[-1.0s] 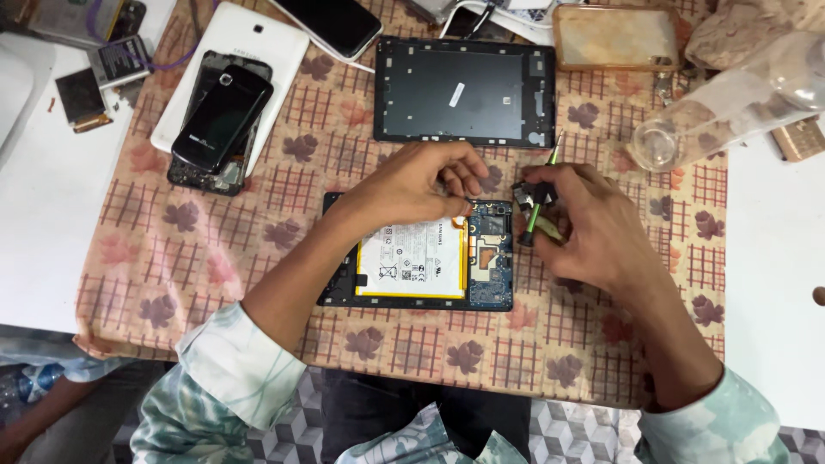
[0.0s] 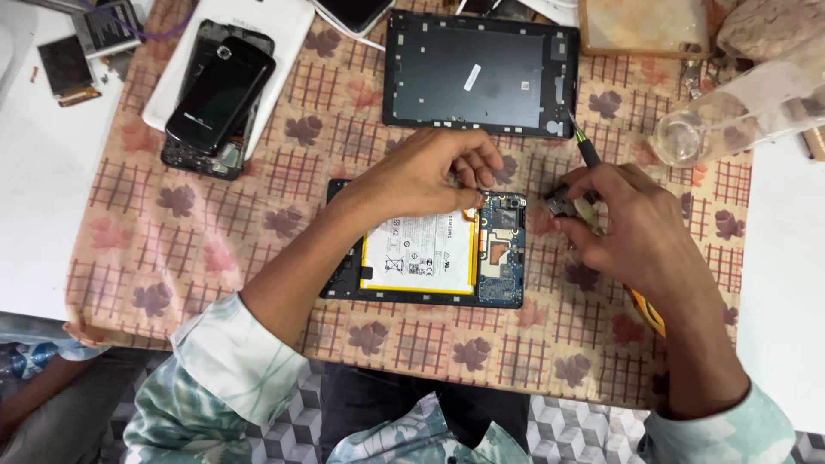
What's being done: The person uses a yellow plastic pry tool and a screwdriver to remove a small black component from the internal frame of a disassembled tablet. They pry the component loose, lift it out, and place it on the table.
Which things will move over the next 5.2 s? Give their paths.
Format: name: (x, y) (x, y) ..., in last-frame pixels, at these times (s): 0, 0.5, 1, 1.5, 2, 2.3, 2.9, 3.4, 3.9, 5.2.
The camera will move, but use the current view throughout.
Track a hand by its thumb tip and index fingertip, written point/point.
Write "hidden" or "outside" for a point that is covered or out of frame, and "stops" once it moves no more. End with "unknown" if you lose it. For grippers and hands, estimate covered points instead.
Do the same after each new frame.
green and black screwdriver: (593, 160) (734, 135) (597, 204) (626, 225) (614, 221) (637, 177) (576, 195) (588, 179) (596, 181) (590, 206)
small black component with metal bracket: (562, 202) (653, 176) (527, 244) (533, 250) (530, 250) (556, 185) (508, 208) (507, 208) (520, 223) (586, 296)
left hand: (476, 203)/(492, 174) (478, 202)/(496, 173) (477, 205)/(499, 173) (478, 204)/(498, 173) (481, 204)/(498, 171) (477, 201)/(500, 172) (479, 204)/(500, 172) (479, 206)/(499, 175) (478, 206)/(503, 180) (486, 208)/(505, 187)
right hand: (562, 227)/(581, 196) (628, 163)/(685, 175) (546, 223)/(572, 220) (561, 232)/(604, 243) (562, 238)/(595, 237) (576, 199)/(603, 180) (527, 213)/(545, 202) (534, 207)/(560, 193) (546, 217)/(583, 205) (574, 255)/(622, 237)

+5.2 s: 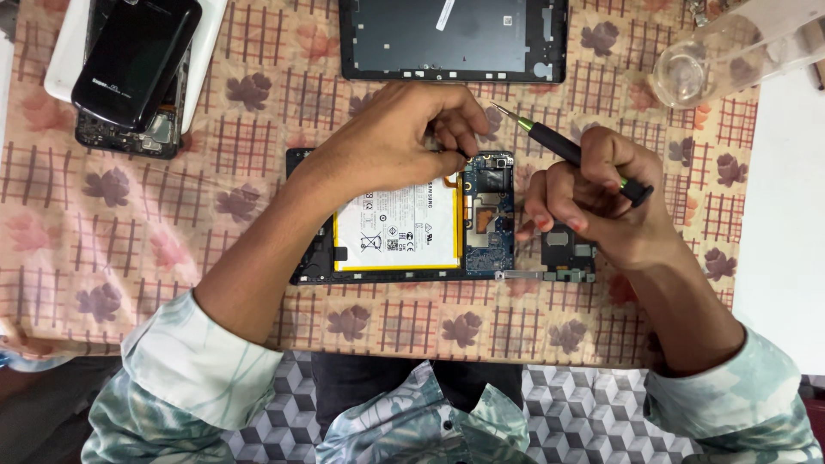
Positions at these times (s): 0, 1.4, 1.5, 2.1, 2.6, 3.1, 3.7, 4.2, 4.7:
green and black screwdriver: (572, 153) (565, 136) (562, 135) (557, 118) (540, 142) (551, 140) (530, 146) (537, 138) (531, 143)
small black component with metal bracket: (567, 253) (479, 170) (477, 171) (473, 168) (474, 174) stops
left hand: (457, 161)/(478, 136) (450, 167)/(473, 135) (452, 166)/(475, 134) (444, 164)/(473, 133) (451, 170)/(468, 136) (444, 166)/(471, 138) (456, 169)/(467, 137) (460, 215)/(476, 119) (458, 196)/(480, 110)
right hand: (554, 209)/(607, 187) (505, 171)/(519, 142) (504, 169)/(515, 140) (490, 159)/(516, 151) (486, 195)/(503, 169) (488, 186)/(510, 162) (482, 193)/(496, 169) (484, 178)/(500, 157) (500, 181)/(499, 166)

